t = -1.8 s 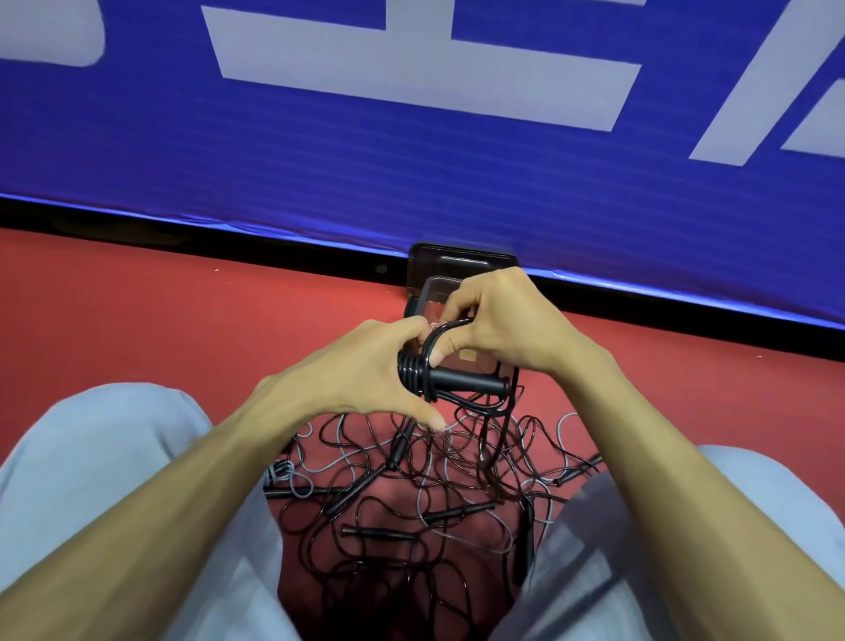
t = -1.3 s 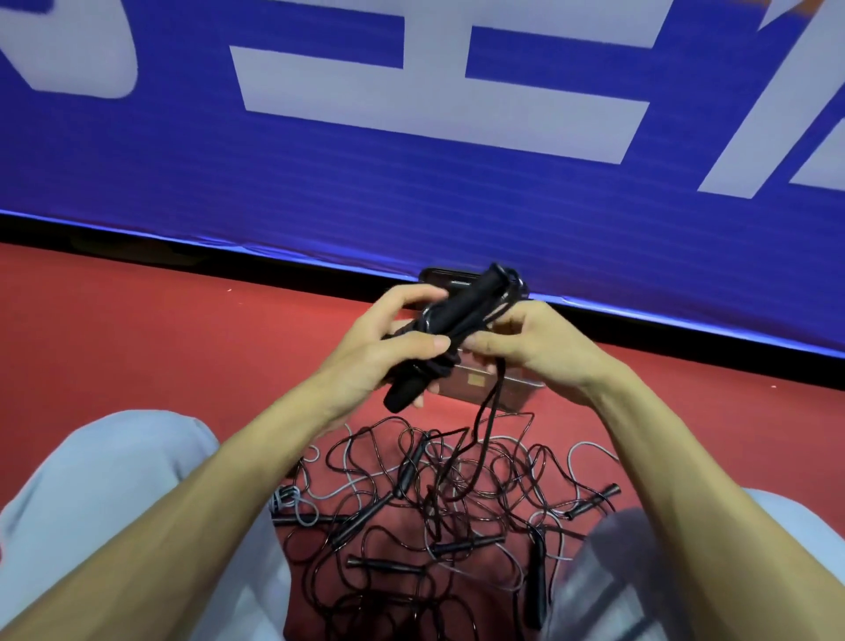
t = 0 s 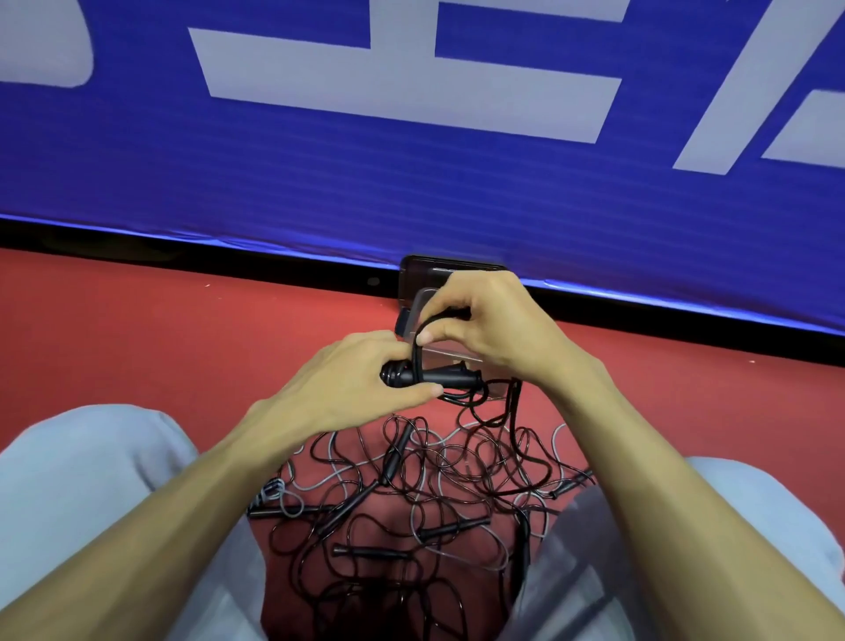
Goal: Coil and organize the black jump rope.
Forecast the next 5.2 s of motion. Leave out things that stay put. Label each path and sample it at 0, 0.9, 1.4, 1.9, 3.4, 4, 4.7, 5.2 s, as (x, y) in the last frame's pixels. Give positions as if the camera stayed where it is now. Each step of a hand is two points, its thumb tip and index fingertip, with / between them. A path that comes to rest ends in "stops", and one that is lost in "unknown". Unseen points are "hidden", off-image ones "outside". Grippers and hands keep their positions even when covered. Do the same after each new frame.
black jump rope: (403, 374) (362, 330) (389, 394) (407, 403) (329, 311) (391, 383) (361, 334) (343, 358)
left hand: (445, 391)/(416, 390) (363, 304)/(374, 307) (413, 406)/(417, 393) (410, 421)/(390, 409) (333, 281)/(340, 291) (406, 409)/(414, 385) (378, 299)/(386, 323) (366, 331)/(368, 351)
right hand: (410, 337)/(417, 324) (424, 357)/(439, 365) (423, 384)/(417, 383) (431, 391)/(422, 381) (412, 390)/(429, 384) (418, 345)/(414, 340) (420, 339)/(428, 332) (489, 309)/(481, 329)

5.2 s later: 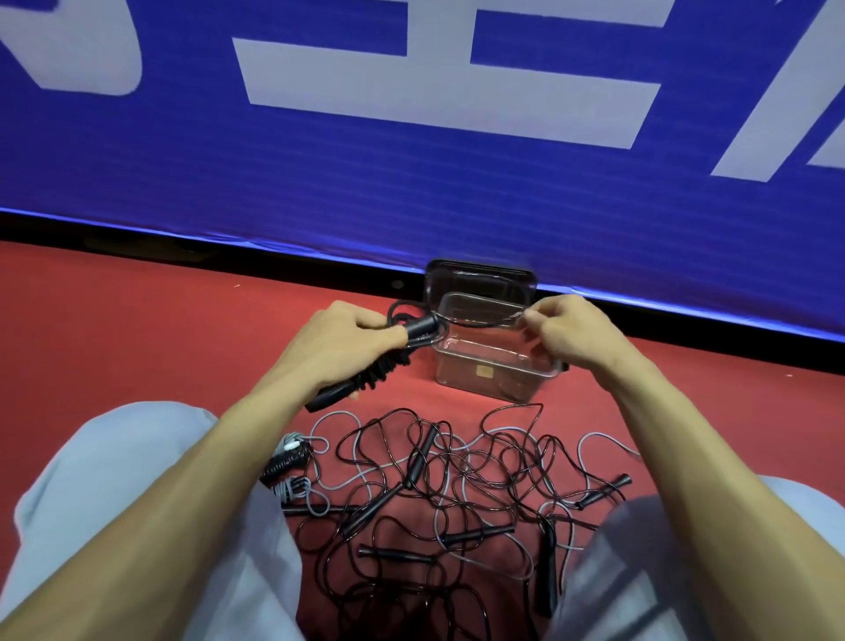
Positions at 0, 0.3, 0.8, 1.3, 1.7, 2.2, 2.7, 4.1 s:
black jump rope: (380, 361) (395, 374) (404, 375) (370, 322) (374, 315) (444, 380) (413, 350) (439, 371)
left hand: (405, 335)/(406, 356) (427, 351)/(424, 368) (431, 349)/(440, 360) (380, 290)/(391, 296) (400, 319)/(396, 299) (483, 414)/(444, 391) (433, 320)/(451, 316) (486, 387)/(468, 388)
right hand: (525, 316)/(517, 336) (500, 288)/(482, 279) (458, 293)/(450, 365) (445, 362)/(463, 381) (461, 351)/(441, 355) (452, 333)/(456, 324) (466, 311)/(468, 336) (455, 324)/(457, 336)

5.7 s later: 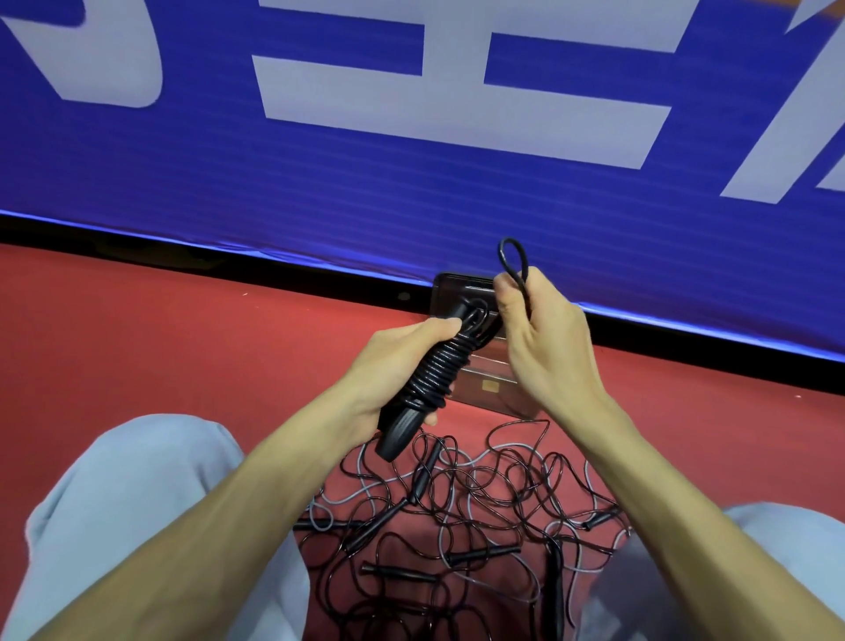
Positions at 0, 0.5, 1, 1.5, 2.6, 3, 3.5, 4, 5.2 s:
black jump rope: (437, 373) (450, 374) (409, 342) (430, 370) (421, 363) (434, 369) (422, 369) (420, 381) (317, 451)
right hand: (498, 276)/(509, 311) (571, 231)/(508, 284) (519, 271)/(511, 307) (479, 319)/(496, 339) (475, 313)/(474, 301) (478, 307)/(477, 304) (475, 298)/(466, 284) (483, 320)/(480, 330) (381, 409)/(374, 409)

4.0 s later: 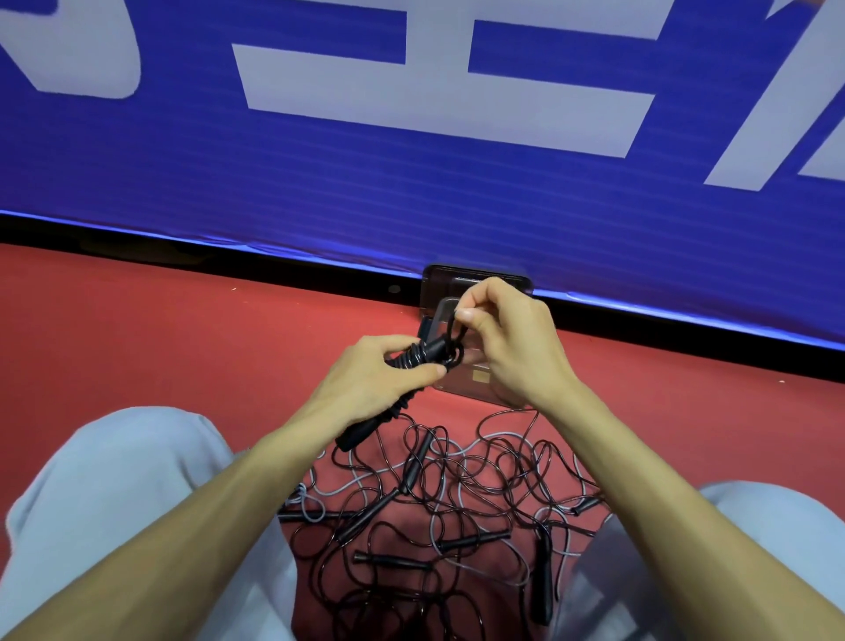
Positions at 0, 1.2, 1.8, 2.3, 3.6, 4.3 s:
black jump rope: (404, 370) (305, 443) (305, 475) (305, 500) stops
black jump rope: (417, 461) (417, 461) (417, 461) (418, 457) (456, 341) (365, 305)
left hand: (448, 365)/(441, 354) (323, 450)/(303, 443) (312, 460)/(304, 443) (373, 477)/(385, 470) (446, 364)/(448, 366) (396, 298)/(395, 332)
right hand: (465, 308)/(462, 318) (370, 400)/(362, 400) (404, 480)/(390, 478) (401, 494)/(398, 477) (499, 355)/(492, 328) (435, 397)/(430, 396)

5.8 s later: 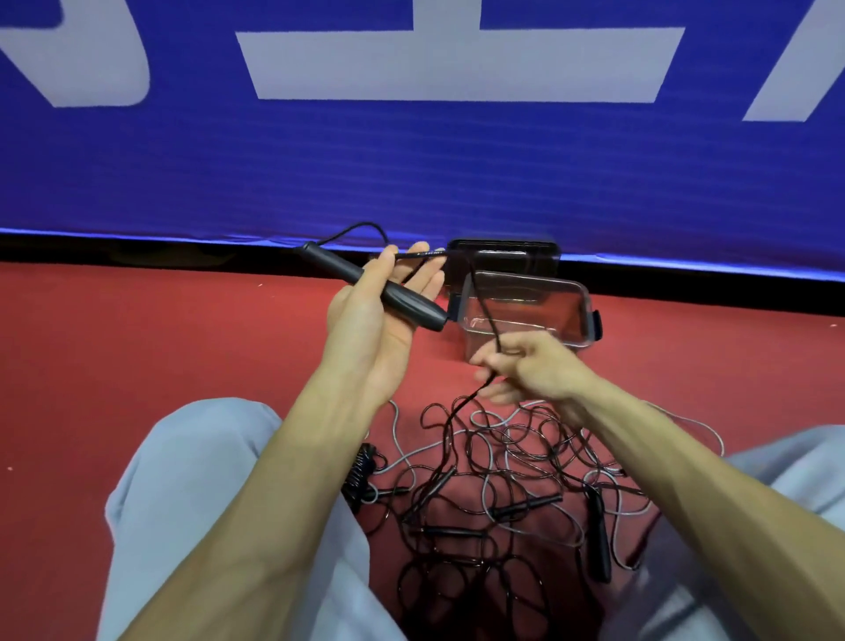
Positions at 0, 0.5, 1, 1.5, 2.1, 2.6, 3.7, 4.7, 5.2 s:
black jump rope: (376, 287) (460, 353) (428, 329) (362, 288) (463, 358) (429, 322) (455, 342) (396, 294) (438, 321)
left hand: (398, 254)/(409, 257) (488, 355)/(507, 347) (462, 305)/(467, 307) (365, 251)/(386, 252) (484, 375)/(513, 359) (469, 302)/(477, 302) (487, 336)/(502, 322) (416, 256)/(415, 261) (467, 303)/(479, 296)
right hand: (487, 358)/(474, 366) (567, 249)/(547, 235) (533, 273)/(515, 257) (463, 370)/(462, 389) (577, 241)/(570, 240) (525, 299)/(504, 288) (544, 258)/(534, 265) (467, 331)/(461, 347) (506, 269)/(507, 282)

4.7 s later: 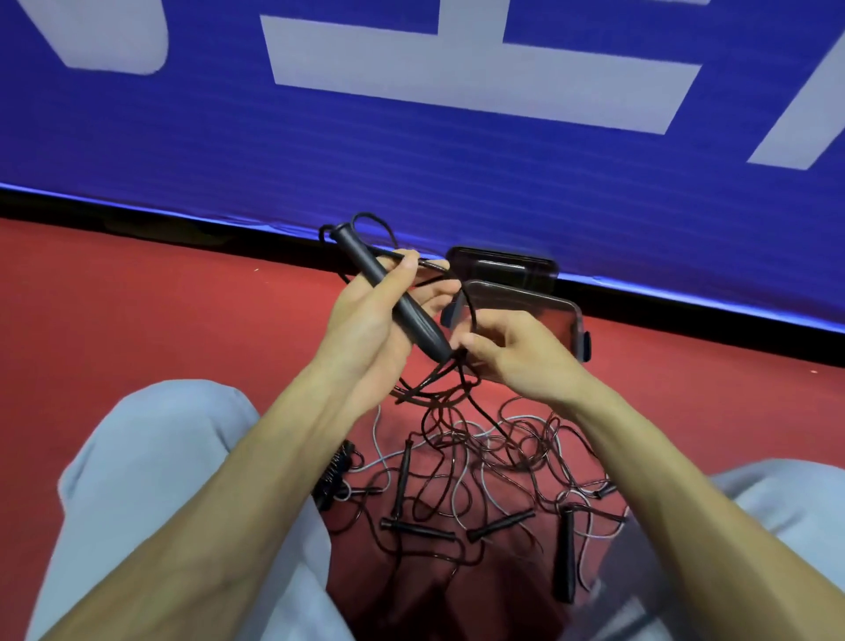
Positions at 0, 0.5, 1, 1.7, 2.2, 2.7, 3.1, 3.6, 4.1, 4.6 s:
black jump rope: (392, 292) (432, 324) (476, 326) (407, 313) (431, 304) (453, 322) (474, 331) (393, 299) (372, 297) (482, 393)
left hand: (416, 256)/(415, 262) (461, 309)/(474, 304) (496, 346)/(507, 334) (442, 300)/(452, 296) (453, 313)/(473, 293) (469, 333)/(481, 327) (497, 357)/(505, 349) (421, 263)/(418, 273) (390, 252)/(402, 256) (519, 405)/(535, 395)
right hand: (459, 337)/(451, 353) (504, 280)/(504, 293) (553, 241)/(546, 250) (442, 334)/(453, 341) (473, 325)/(493, 341) (543, 246)/(534, 266) (554, 235)/(545, 248) (487, 319)/(459, 295) (476, 315)/(475, 321) (582, 233)/(566, 239)

